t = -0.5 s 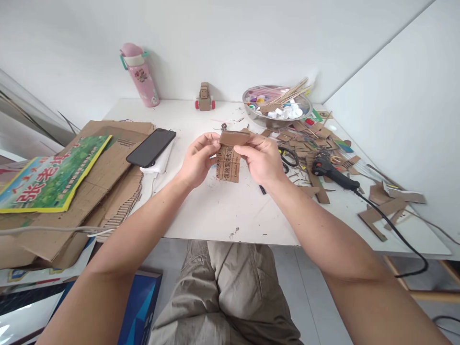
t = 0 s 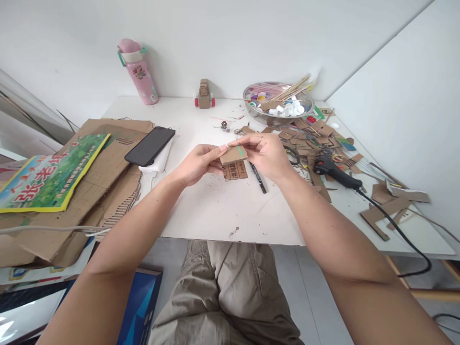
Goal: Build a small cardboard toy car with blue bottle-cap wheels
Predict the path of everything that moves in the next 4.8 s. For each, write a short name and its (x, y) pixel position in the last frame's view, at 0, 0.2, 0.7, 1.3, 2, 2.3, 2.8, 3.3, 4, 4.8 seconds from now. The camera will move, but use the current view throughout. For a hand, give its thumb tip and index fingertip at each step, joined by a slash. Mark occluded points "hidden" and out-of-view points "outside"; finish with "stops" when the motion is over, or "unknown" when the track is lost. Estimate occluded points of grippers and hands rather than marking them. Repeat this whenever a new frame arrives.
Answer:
folded cardboard strip with green marks: (234, 160) (234, 163) (234, 165) (240, 165) (238, 149) (240, 154) (233, 152) (229, 156) (226, 159) (233, 151)
cardboard car chassis with blue wheels: (219, 162) (219, 162) (219, 162) (219, 162) (219, 162) (219, 162) (219, 162) (219, 162) (213, 157) (220, 151)
left hand: (232, 143)/(219, 162) (236, 149)/(223, 163) (239, 152)/(223, 158) (250, 161)/(227, 170) (237, 140)/(235, 160) (231, 133)/(235, 153) (229, 132)/(226, 147) (209, 144)/(208, 142) (225, 162)/(218, 149) (217, 128)/(221, 150)
right hand: (221, 152)/(227, 150) (230, 158)/(227, 149) (221, 149)/(231, 155) (222, 147)/(233, 157) (232, 138)/(232, 139) (246, 143)/(229, 142) (234, 153)/(235, 138) (224, 158)/(223, 147) (221, 164)/(217, 153) (230, 156)/(226, 142)

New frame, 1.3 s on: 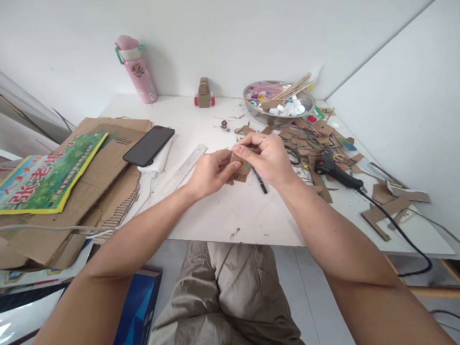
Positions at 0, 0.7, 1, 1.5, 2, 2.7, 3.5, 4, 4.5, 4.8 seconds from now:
folded cardboard strip with green marks: (241, 166) (239, 149) (241, 155) (234, 153) (229, 156) (226, 159) (233, 151) stops
cardboard car chassis with blue wheels: hidden hidden hidden hidden (217, 162) (215, 157) (222, 151) stops
left hand: (252, 162)/(227, 170) (239, 140)/(235, 160) (232, 133)/(236, 153) (230, 132)/(227, 147) (209, 144)/(208, 141) (225, 162)/(218, 148) (218, 128)/(221, 150) (213, 125)/(227, 148) (223, 146)/(224, 149) (224, 147)/(223, 150)
right hand: (223, 147)/(234, 157) (233, 138)/(233, 139) (248, 143)/(230, 142) (235, 153)/(236, 138) (225, 158)/(223, 147) (221, 164)/(217, 153) (230, 156)/(226, 142) (230, 156)/(225, 143) (228, 157)/(222, 143) (226, 159)/(221, 144)

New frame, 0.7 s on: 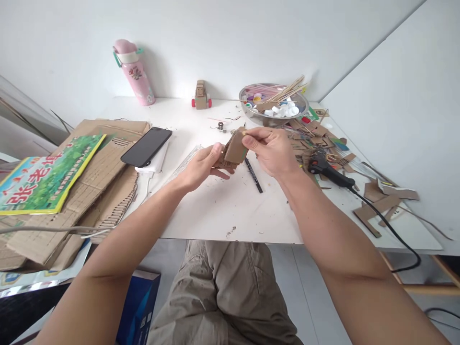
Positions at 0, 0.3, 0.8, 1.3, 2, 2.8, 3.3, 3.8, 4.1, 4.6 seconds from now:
folded cardboard strip with green marks: (234, 149) (236, 155) (229, 153) (226, 156) (223, 159) (229, 151) stops
cardboard car chassis with blue wheels: hidden hidden hidden (213, 162) (212, 157) (219, 151) (219, 151) (218, 154) stops
left hand: (233, 140)/(231, 160) (227, 133)/(231, 153) (225, 133)/(223, 147) (206, 144)/(204, 142) (222, 162)/(215, 149) (214, 128)/(218, 150) (210, 126)/(224, 148) (219, 146)/(220, 149) stops
right hand: (229, 138)/(229, 139) (241, 143)/(225, 142) (231, 153)/(231, 138) (221, 158)/(220, 147) (218, 164)/(214, 153) (226, 156)/(223, 143) (227, 156)/(222, 144) (224, 158)/(219, 144) stops

